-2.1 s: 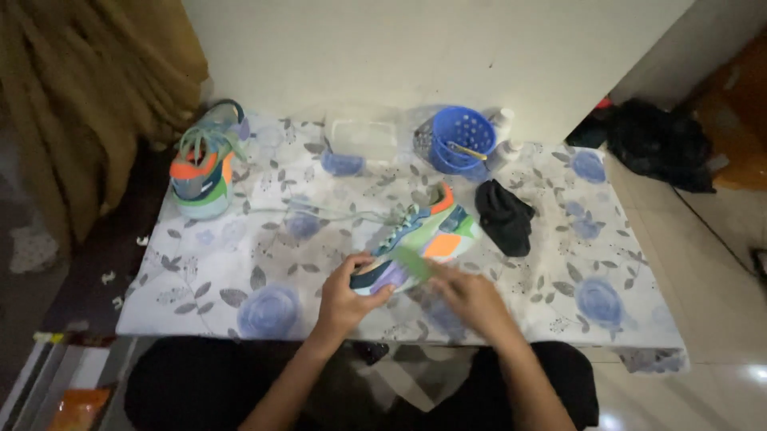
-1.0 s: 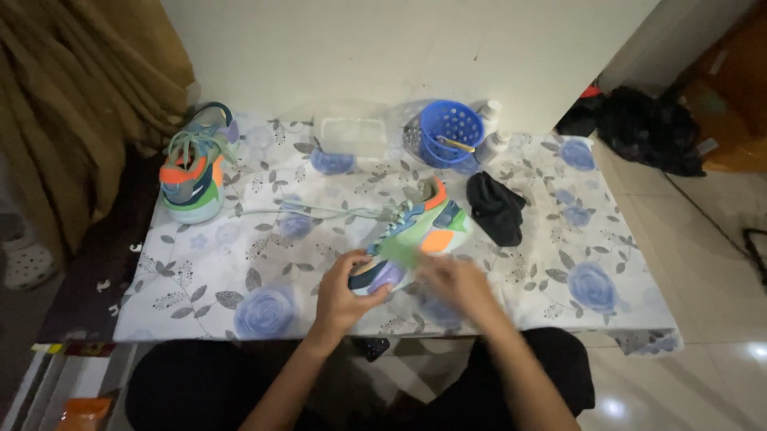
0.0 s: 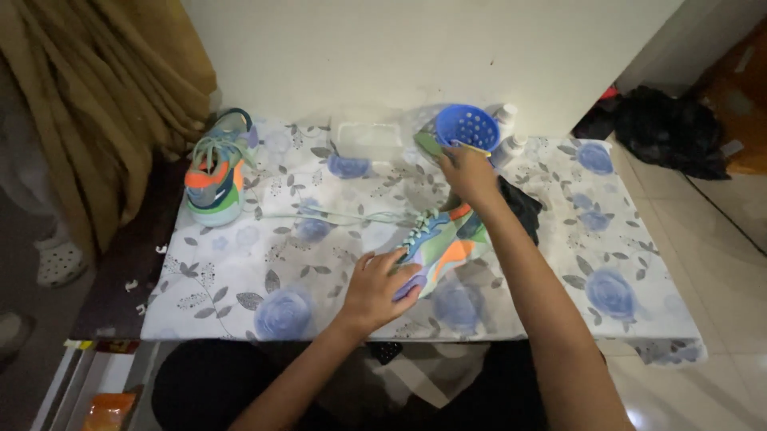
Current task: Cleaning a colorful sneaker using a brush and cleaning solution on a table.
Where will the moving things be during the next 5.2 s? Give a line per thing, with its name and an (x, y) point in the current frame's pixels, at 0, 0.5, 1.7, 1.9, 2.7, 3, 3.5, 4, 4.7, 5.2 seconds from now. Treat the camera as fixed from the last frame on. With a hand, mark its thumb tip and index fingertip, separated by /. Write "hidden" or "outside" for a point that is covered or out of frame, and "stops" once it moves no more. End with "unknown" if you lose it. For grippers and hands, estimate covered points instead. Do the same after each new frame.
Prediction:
multicolored sneaker: (437, 249) (418, 240) stops
green scrubbing brush: (430, 146) (386, 131) (463, 212) (417, 256) (419, 249) (469, 217) (467, 219) (478, 216) (464, 222) (467, 221)
left hand: (418, 288)/(420, 265) (406, 279)/(402, 243) (401, 276)/(394, 248) (390, 283)/(388, 251) (396, 277)/(390, 255) (394, 272)/(387, 252) (394, 271)/(393, 253) (394, 273)/(395, 254) (384, 263)/(391, 245) (385, 267)/(393, 246)
right hand: (440, 157)/(441, 150) (406, 135)/(404, 134) (475, 238)/(477, 218) (432, 280)/(426, 259) (430, 284)/(432, 280) (478, 245)/(478, 236) (477, 251)/(478, 246) (482, 244)/(484, 238) (471, 248)/(477, 246) (476, 244)/(477, 251)

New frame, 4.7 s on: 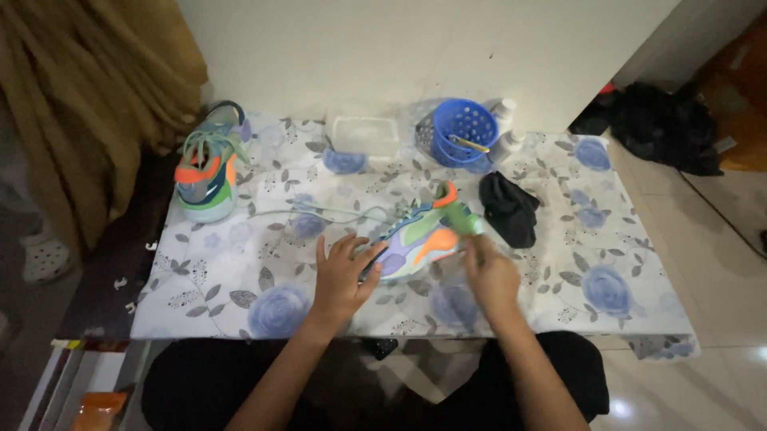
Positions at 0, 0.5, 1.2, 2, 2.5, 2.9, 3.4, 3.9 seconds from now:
green scrubbing brush: (460, 220) (463, 219) (457, 210) (455, 212) (456, 214) (466, 216) (466, 214) (412, 251)
left hand: (379, 263)/(387, 243) (380, 266)/(388, 245) (382, 273)/(388, 251) (386, 285)/(394, 267) (382, 276)/(390, 260) (377, 263)/(384, 250) (390, 273)/(379, 245) (393, 272)/(377, 245)
right hand: (467, 247)/(473, 244) (472, 243)/(473, 249) (462, 241)/(467, 237) (460, 241)/(470, 240) (460, 245)/(466, 238) (472, 246)/(479, 239) (465, 247)/(472, 241) (426, 277)/(432, 268)

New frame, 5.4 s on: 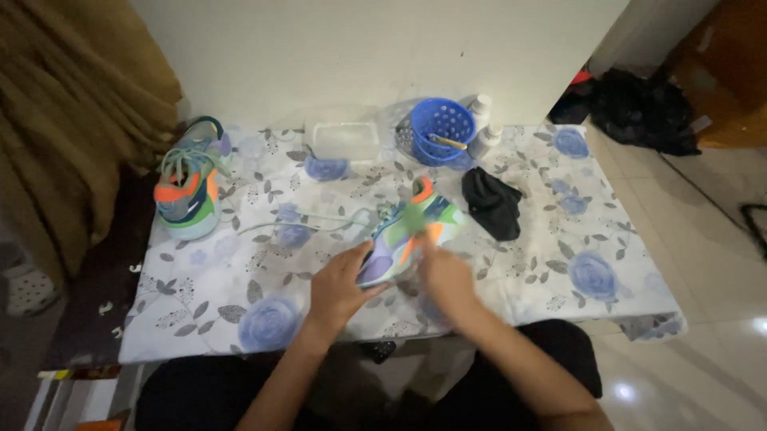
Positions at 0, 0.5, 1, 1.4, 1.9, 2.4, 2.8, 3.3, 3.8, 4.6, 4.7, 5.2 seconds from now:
multicolored sneaker: (407, 233) (408, 237) (404, 241) (401, 238) (400, 243) (405, 238) (404, 239) (406, 239) (402, 246) stops
green scrubbing brush: (415, 221) (392, 250) (402, 247) (397, 244) (427, 225) (399, 253) (400, 245) (397, 248) (406, 241) (397, 250) (427, 218) (433, 214)
left hand: (388, 284)/(370, 241) (379, 285)/(369, 245) (376, 291)/(361, 241) (375, 286)/(359, 240) (378, 291)/(371, 254) (378, 284)/(368, 251) (377, 288)/(370, 253) (376, 295)/(374, 255) (381, 295)/(378, 259) stops
right hand: (425, 263)/(423, 247) (410, 283)/(409, 274) (425, 276)/(427, 274) (419, 277)/(424, 271) (440, 253)/(439, 245) (417, 289)/(413, 274) (419, 273)/(422, 269) (411, 267)/(413, 264) (421, 263)/(426, 258) (411, 271)/(413, 265) (437, 241)/(440, 235) (439, 241)/(443, 238)

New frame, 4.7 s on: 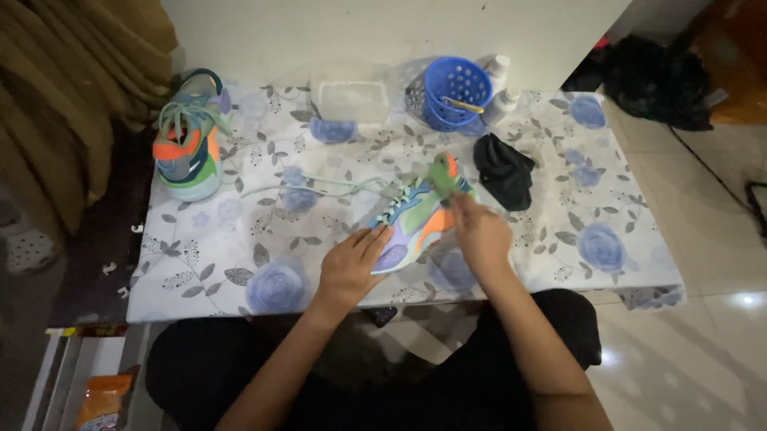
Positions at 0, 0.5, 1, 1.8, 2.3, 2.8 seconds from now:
green scrubbing brush: (442, 182) (449, 178) (418, 208) (434, 198) (415, 220) (401, 225)
left hand: (390, 262)/(392, 230) (389, 263)/(391, 226) (388, 257)/(387, 220) (387, 249)/(380, 214) (388, 259)/(388, 221) (389, 262)/(381, 223)
right hand: (452, 206)/(455, 200) (455, 207)/(458, 204) (440, 237)/(443, 241) (447, 225)/(448, 227) (435, 239)/(435, 240) (417, 256)/(421, 240)

